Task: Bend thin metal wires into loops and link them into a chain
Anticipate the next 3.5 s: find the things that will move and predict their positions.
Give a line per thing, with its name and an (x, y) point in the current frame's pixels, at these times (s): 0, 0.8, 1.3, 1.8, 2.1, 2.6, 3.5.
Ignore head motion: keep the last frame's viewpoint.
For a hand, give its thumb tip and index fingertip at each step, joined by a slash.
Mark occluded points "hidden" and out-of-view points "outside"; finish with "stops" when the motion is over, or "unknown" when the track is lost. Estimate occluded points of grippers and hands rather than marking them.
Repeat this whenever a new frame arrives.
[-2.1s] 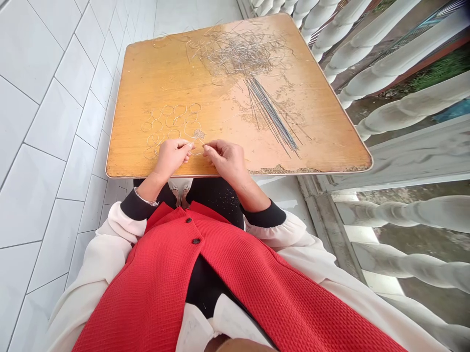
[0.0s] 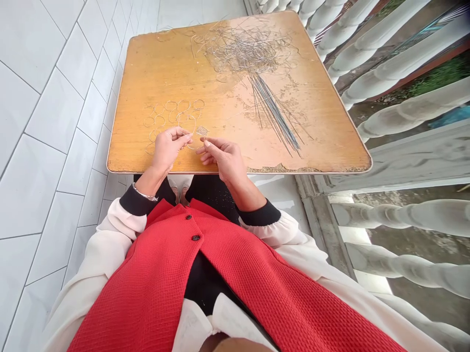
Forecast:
thin metal wire loop: (195, 141) (195, 140) (195, 146) (194, 147) (194, 146) (176, 143) (176, 143)
left hand: (190, 135)/(190, 138) (193, 140)/(192, 141) (194, 141)/(194, 143) (196, 145)/(196, 142) (194, 143)/(196, 138) (169, 135)/(172, 127) (177, 152)/(179, 138)
right hand: (198, 140)/(198, 143) (200, 149)/(197, 157) (200, 143)/(197, 150) (202, 144)/(197, 147) (203, 144)/(198, 148) (204, 139)/(200, 143) (192, 147)/(186, 137)

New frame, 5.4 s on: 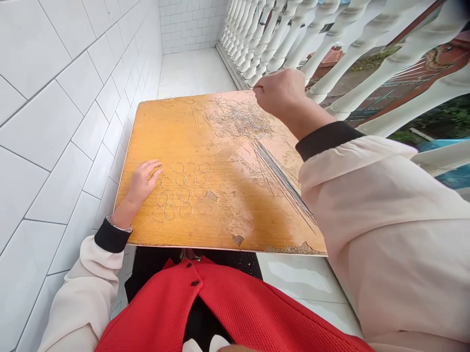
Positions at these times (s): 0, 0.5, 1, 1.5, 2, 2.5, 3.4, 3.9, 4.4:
thin metal wire strand: (253, 90) (206, 188) (208, 204) (201, 217) (196, 225) (199, 225) (196, 213) (195, 202) (204, 202)
left hand: (159, 169)/(162, 166) (191, 172)/(191, 169) (175, 210)/(179, 213) (190, 223)/(194, 226) (175, 233)/(181, 236) (169, 232)/(172, 238) (178, 210)/(179, 215) (181, 205)/(181, 208) (187, 194)/(185, 199)
right hand: (263, 87)/(255, 94) (212, 190)/(212, 193) (239, 203)/(229, 201) (217, 221)/(203, 213) (225, 225)/(211, 221) (226, 223)/(213, 221) (213, 217)/(201, 213) (199, 200)/(198, 203) (198, 190)/(196, 195)

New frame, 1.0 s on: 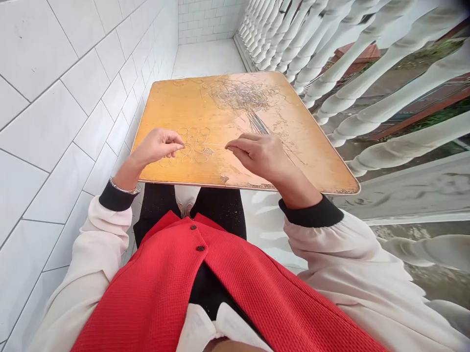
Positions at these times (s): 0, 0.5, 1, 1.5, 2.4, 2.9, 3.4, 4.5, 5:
thin metal wire strand: (206, 148) (200, 164) (196, 172) (199, 169) (197, 161) (196, 152) (203, 151) (200, 160) (200, 157)
left hand: (181, 149)/(183, 152) (192, 167)/(194, 170) (179, 176)/(184, 180) (174, 171)/(176, 177) (183, 158)/(183, 164) (185, 154)/(185, 155) (190, 144)/(188, 145) (190, 148)/(191, 147) (195, 161)/(194, 159)
right hand: (230, 147)/(223, 152) (213, 167)/(202, 165) (219, 171)/(209, 173) (220, 167)/(210, 172) (210, 163)/(201, 164) (200, 150)/(199, 156) (200, 143)/(198, 148) (198, 145)/(196, 148) (202, 138)/(199, 144)

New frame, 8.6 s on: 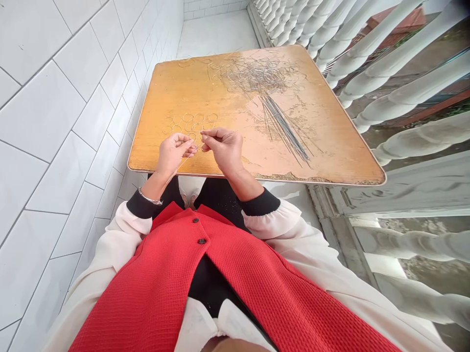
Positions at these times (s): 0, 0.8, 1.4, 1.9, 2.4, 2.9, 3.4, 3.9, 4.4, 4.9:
thin metal wire strand: (200, 143) (192, 170) (193, 145) (210, 138) (202, 151) (193, 154) stops
left hand: (192, 140)/(189, 143) (198, 153)/(195, 146) (191, 136)/(185, 132) (191, 131)/(189, 128) (191, 143)/(191, 135) (184, 153)/(189, 145) (185, 159)/(192, 153) (185, 152)/(189, 142) (187, 155)/(192, 148) (186, 156)/(192, 149)
right hand: (201, 137)/(199, 137) (202, 133)/(199, 135) (194, 155)/(190, 150) (223, 132)/(198, 140) (210, 142)/(201, 151) (200, 151)/(194, 156) (196, 163)/(188, 164) (193, 159)/(192, 159) (198, 162)/(191, 162) (194, 160)/(188, 163)

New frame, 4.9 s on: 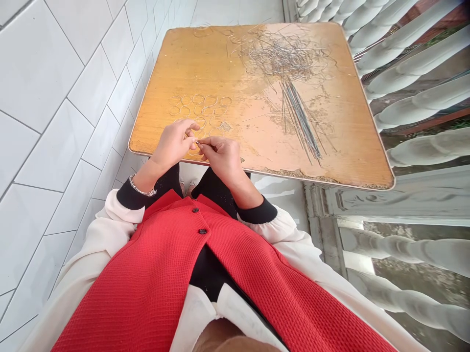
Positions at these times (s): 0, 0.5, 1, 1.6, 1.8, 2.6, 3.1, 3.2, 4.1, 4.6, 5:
thin metal wire strand: (198, 143) (197, 144) (202, 139) (204, 138) (203, 137) (206, 132) (208, 131) (208, 132) (207, 132) (207, 134) (204, 135)
left hand: (192, 140)/(199, 133) (195, 141)/(200, 133) (197, 144)/(200, 140) (201, 141)/(205, 141) (199, 139)/(204, 139) (201, 140)/(204, 141) (203, 142)/(205, 141) (204, 140)/(205, 142) (204, 138)/(203, 140) stops
right hand: (200, 146)/(193, 148) (198, 147)/(197, 150) (201, 138)/(202, 146) (204, 138)/(203, 144) (204, 140)/(202, 142) (210, 117)/(207, 127) (212, 118)/(212, 132) (213, 120)/(213, 132) (209, 144)/(208, 150) (207, 140)/(207, 146) (203, 142)/(204, 146)

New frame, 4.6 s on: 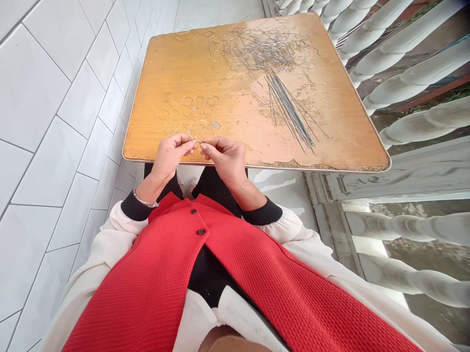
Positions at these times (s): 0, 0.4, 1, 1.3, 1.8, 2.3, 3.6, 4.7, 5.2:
thin metal wire strand: (198, 136) (195, 138) (195, 140) (197, 137) (200, 140) (200, 146) (199, 148) (202, 146) (203, 144)
left hand: (196, 142)/(195, 145) (194, 141)/(192, 145) (194, 136)/(189, 143) (197, 143)/(193, 146) (197, 146)/(195, 148) (198, 150)/(195, 153) (198, 148)/(196, 153) (200, 145)/(199, 152) (203, 146)/(203, 152)
right hand: (197, 142)/(199, 148) (194, 145)/(196, 147) (200, 147)/(197, 153) (196, 146)/(197, 151) (202, 130)/(205, 140) (203, 140)/(205, 144) (194, 146)/(203, 150) (202, 124)/(205, 138) (203, 123)/(203, 139)

